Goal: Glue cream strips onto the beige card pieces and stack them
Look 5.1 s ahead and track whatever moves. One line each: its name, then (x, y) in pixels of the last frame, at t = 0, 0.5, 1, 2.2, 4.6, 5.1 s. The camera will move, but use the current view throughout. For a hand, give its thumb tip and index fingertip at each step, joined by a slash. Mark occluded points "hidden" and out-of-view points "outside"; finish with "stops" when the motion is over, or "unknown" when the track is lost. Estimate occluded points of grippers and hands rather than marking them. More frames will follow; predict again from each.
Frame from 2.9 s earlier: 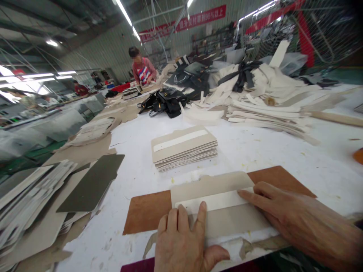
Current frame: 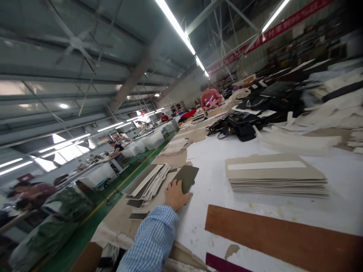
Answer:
beige card with olive back: (185, 180) (173, 164) (293, 231) outside (342, 264) (342, 264)
left hand: (190, 192)/(185, 183) (174, 179)/(169, 175) (237, 216)/(238, 234) (262, 237)/(253, 212) unknown

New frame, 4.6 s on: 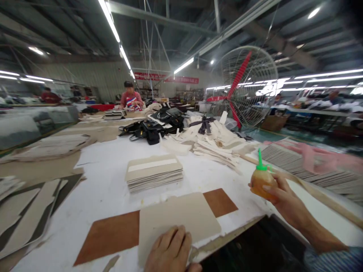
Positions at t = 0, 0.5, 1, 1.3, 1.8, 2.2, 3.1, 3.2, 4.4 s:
glue bottle with green nozzle: (263, 182) (245, 211) (245, 210) (241, 208) (229, 203) (232, 202) (237, 202) (232, 200) (183, 216)
right hand: (261, 183)/(262, 175) (244, 213)/(240, 199) (235, 210)/(239, 202) (229, 208)/(235, 202) (218, 204)/(221, 199) (221, 202)/(224, 199) (225, 199)/(228, 194) (220, 197)/(224, 191) (176, 219)/(179, 213)

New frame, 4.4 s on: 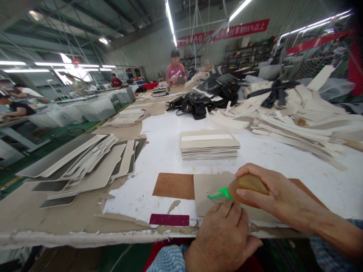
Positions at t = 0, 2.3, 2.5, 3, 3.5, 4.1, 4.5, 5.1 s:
glue bottle with green nozzle: (247, 189) hidden hidden hidden outside stops
cream strip: hidden hidden (222, 120) (224, 119) (234, 183) (244, 217) (235, 194) (230, 191)
right hand: (237, 189)/(238, 185) (237, 133)/(242, 133) (229, 130)/(232, 127) (232, 124)/(235, 123) (284, 158)/(280, 168) (280, 210)/(283, 219) (268, 190)/(269, 196) (265, 190)/(268, 193)

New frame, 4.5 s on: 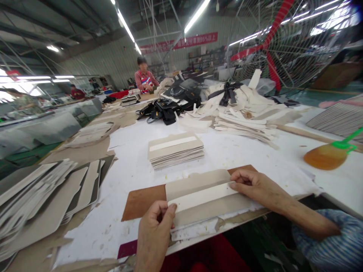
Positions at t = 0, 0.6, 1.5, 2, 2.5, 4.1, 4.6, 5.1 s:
left hand: (174, 203)/(172, 217) (174, 197)/(172, 204) (174, 197)/(172, 202) unknown

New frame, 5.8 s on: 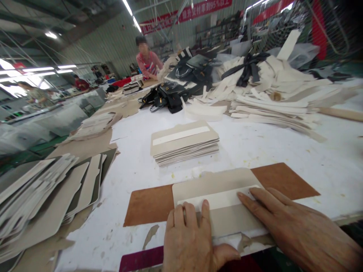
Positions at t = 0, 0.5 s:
left hand: (227, 254)/(202, 201) (213, 248)/(189, 212)
right hand: (276, 217)/(241, 197) (283, 210)/(254, 194)

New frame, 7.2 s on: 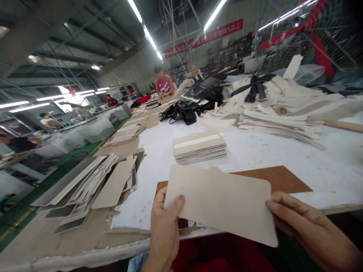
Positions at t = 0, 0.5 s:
plain beige card: (221, 201) (235, 197)
left hand: (185, 195)/(175, 187) (198, 204)/(194, 192)

